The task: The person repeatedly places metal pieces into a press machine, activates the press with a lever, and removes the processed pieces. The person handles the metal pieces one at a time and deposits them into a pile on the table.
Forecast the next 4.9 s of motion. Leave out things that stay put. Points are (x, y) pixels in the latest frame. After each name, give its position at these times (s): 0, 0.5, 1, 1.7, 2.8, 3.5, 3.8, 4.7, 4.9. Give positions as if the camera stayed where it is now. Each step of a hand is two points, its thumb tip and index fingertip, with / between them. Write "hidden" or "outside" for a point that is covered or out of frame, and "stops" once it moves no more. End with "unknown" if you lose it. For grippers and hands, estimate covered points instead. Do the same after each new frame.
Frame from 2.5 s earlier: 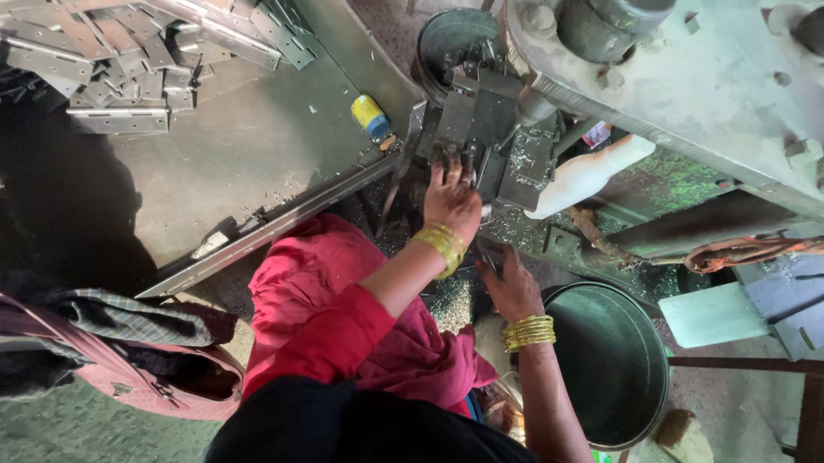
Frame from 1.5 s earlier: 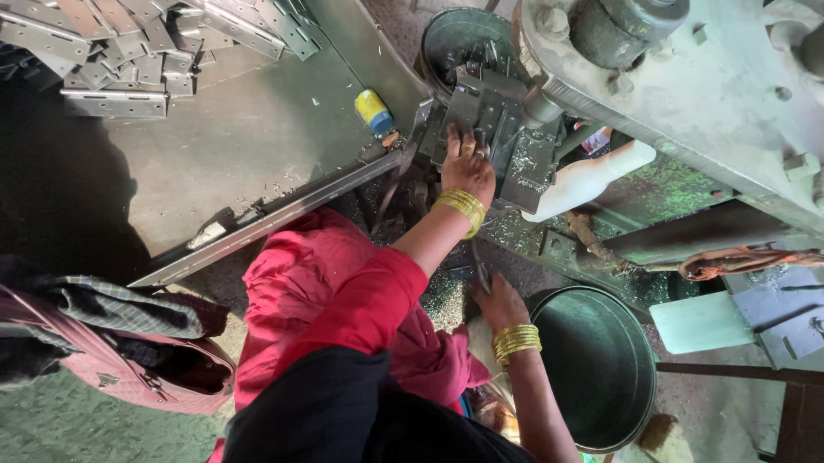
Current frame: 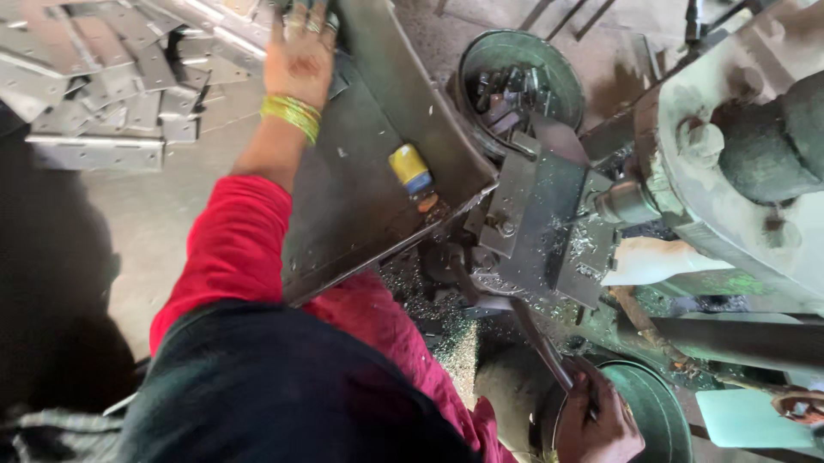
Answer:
metal press lever: (556, 369) (544, 371) (521, 368) (499, 349) (482, 361) (509, 372) (514, 376) (484, 355) (490, 345)
steel hinge: hidden (314, 66) (284, 174) (509, 247) (534, 204) (514, 250) (540, 277) (530, 238) (521, 229)
left hand: (289, 22)/outside (318, 57)/(317, 53) (278, 170)/(277, 168) (508, 277)/(513, 245) (523, 253)/(517, 234) (507, 302)/(508, 244) (510, 287)/(532, 273) (523, 275)/(513, 271) (512, 265)/(505, 259)
right hand: (585, 378)/(586, 363) (575, 386)/(576, 372) (532, 387)/(538, 375) (496, 369)/(507, 353) (472, 366)/(477, 369) (525, 375)/(560, 353) (528, 373)/(549, 361) (473, 364)/(488, 359) (482, 361)/(497, 360)

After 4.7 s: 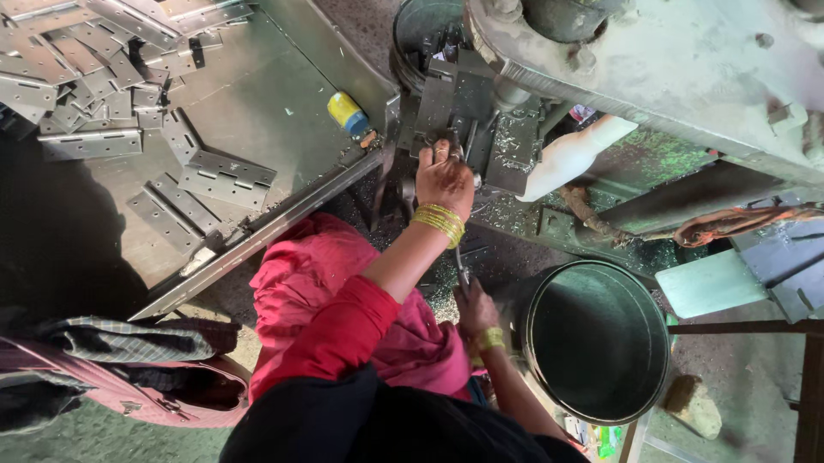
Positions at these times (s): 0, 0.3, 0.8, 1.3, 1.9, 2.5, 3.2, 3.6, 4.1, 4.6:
metal press lever: (463, 278) (468, 269) (467, 271) (457, 289) (531, 268) (512, 258) (479, 261) (472, 269) (467, 273) (461, 285)
steel hinge: (453, 144) (448, 141) (455, 117) (454, 106) hidden hidden (471, 109) (471, 109) hidden hidden
steel hinge: (227, 179) (227, 179) (227, 179) (227, 179) (255, 168) (274, 157) (462, 167) (454, 156) (453, 129) (464, 98)
left hand: (461, 182)/(456, 183) (453, 178)/(450, 178) (452, 163)/(449, 155) (452, 136)/(446, 115) (239, 199)/(237, 189) (259, 167)/(261, 147) (454, 186)/(455, 159) (452, 178)/(449, 164) (456, 167)/(454, 142) (466, 139)/(466, 112)
right hand: (454, 286)/(470, 283) (462, 283)/(479, 282) (455, 290)/(467, 292) (454, 292)/(469, 295) (526, 265)/(567, 242) (498, 252)/(523, 231) (470, 273)/(486, 266) (462, 289)/(479, 288) (457, 289)/(481, 283) (457, 291)/(473, 281)

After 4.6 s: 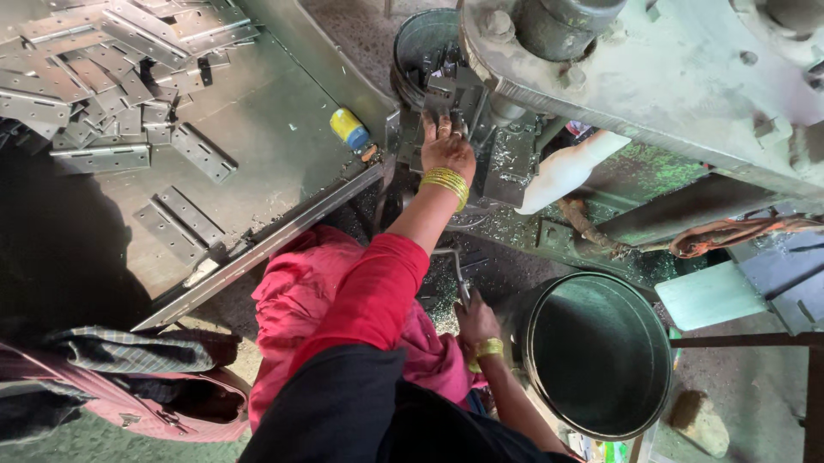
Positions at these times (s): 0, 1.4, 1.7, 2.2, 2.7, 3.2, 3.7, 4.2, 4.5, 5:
metal press lever: (463, 293) (472, 293) (472, 276) (466, 288) (460, 297) (484, 272) stops
steel hinge: (457, 109) (456, 152) (446, 143) (450, 122) (447, 111) (460, 121) stops
steel hinge: (205, 152) (205, 152) (205, 152) (205, 152) (205, 152) (207, 162) (292, 176) (405, 238) (421, 232) (431, 242)
left hand: (464, 149)/(464, 122) (464, 178)/(460, 179) (456, 181)/(452, 178) (463, 167)/(455, 170) (463, 149)/(457, 128) (236, 154)/(210, 153) (323, 202)/(309, 185) (414, 223)/(418, 212) (424, 201)/(420, 204) (427, 212)/(431, 203)
right hand: (460, 300)/(477, 289) (461, 299)/(480, 283) (464, 292)/(484, 279) (459, 302)/(478, 300) (455, 304)/(473, 296) (513, 257)/(537, 250) (408, 252)/(419, 225) (434, 241)/(427, 230) (440, 238)/(449, 219) (450, 240)/(447, 217)

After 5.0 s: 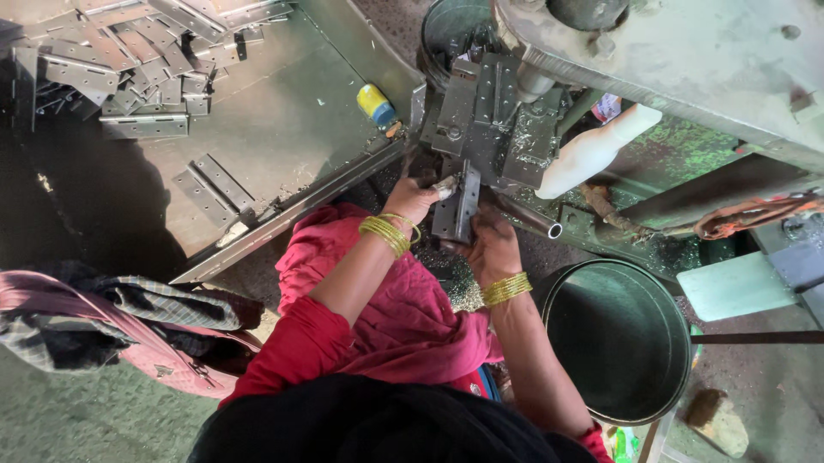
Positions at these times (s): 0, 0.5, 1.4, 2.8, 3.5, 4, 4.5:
metal press lever: (539, 223) (499, 234) (482, 271) (496, 258) (493, 261) (488, 262) (477, 277)
steel hinge: (457, 203) (475, 156) (466, 129) (513, 124) (468, 135) (475, 114) (463, 98)
left hand: (449, 191)/(453, 183) (469, 185)/(468, 178) (475, 167)/(472, 154) (518, 143)/(522, 131) (474, 165)/(478, 140) (476, 161)/(470, 149) (477, 146)/(476, 127)
right hand: (471, 217)/(469, 196) (502, 237)/(508, 229) (475, 279)/(488, 282) (508, 236)/(520, 222) (479, 271)/(504, 257) (474, 281)/(491, 281) (467, 278)/(484, 282)

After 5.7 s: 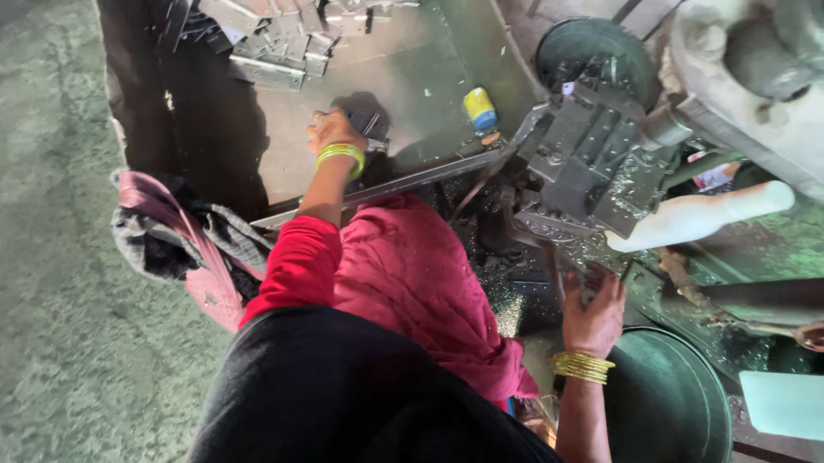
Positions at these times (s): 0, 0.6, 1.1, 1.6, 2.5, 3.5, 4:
metal press lever: (561, 293) (565, 286) (542, 302) (540, 299) (549, 299) (578, 284) (562, 288)
steel hinge: (360, 126) (579, 174) (587, 166) (586, 154) (606, 135) (626, 175) (596, 165)
left hand: (356, 142)/(341, 117) (583, 187)/(579, 178) (581, 193)/(579, 179) (571, 195)/(578, 175) (574, 176)/(600, 151) (629, 189)/(626, 181) (588, 202)/(580, 200)
right hand: (574, 274)/(600, 269) (566, 286)/(597, 277) (530, 300)/(543, 311) (528, 298)/(542, 306) (533, 307)/(546, 315) (575, 283)/(602, 267) (552, 292)/(586, 280)

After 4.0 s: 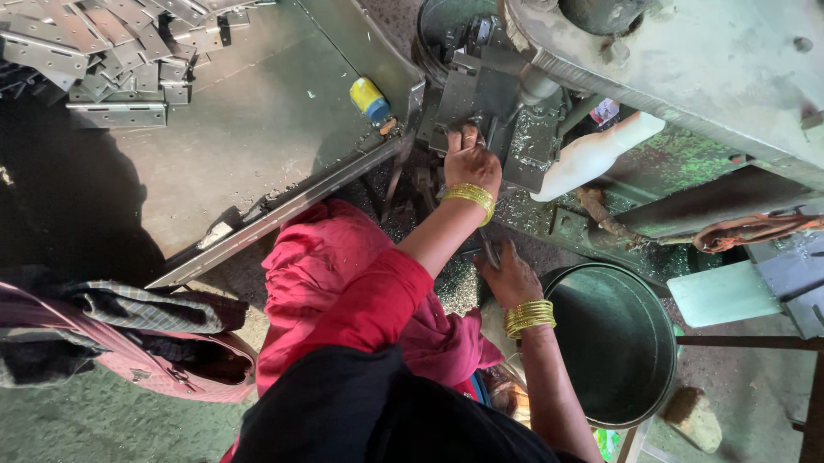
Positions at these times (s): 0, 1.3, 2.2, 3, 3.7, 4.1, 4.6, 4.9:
metal press lever: (491, 253) (486, 263) (513, 257) (513, 257) (513, 257) (513, 257) (499, 245) (498, 248)
steel hinge: (476, 132) (472, 96) (494, 99) stops
steel hinge: (117, 114) (117, 114) (108, 120) (305, 179) stops
bunch of steel hinges: (109, 54) (109, 54) (109, 54) (72, 79) (161, 154) (143, 137) stops
steel hinge: hidden hidden hidden hidden hidden (217, 172) (375, 143) (465, 156)
left hand: (486, 168)/(480, 167) (477, 137)/(473, 113) (156, 131)/(151, 118) (103, 74)/(53, 37) (216, 190)/(188, 153) (246, 189)/(188, 162) (347, 150)/(343, 127) (468, 182)/(473, 156)
right hand: (479, 261)/(508, 240) (471, 278)/(487, 283) (536, 238)/(554, 228) unknown

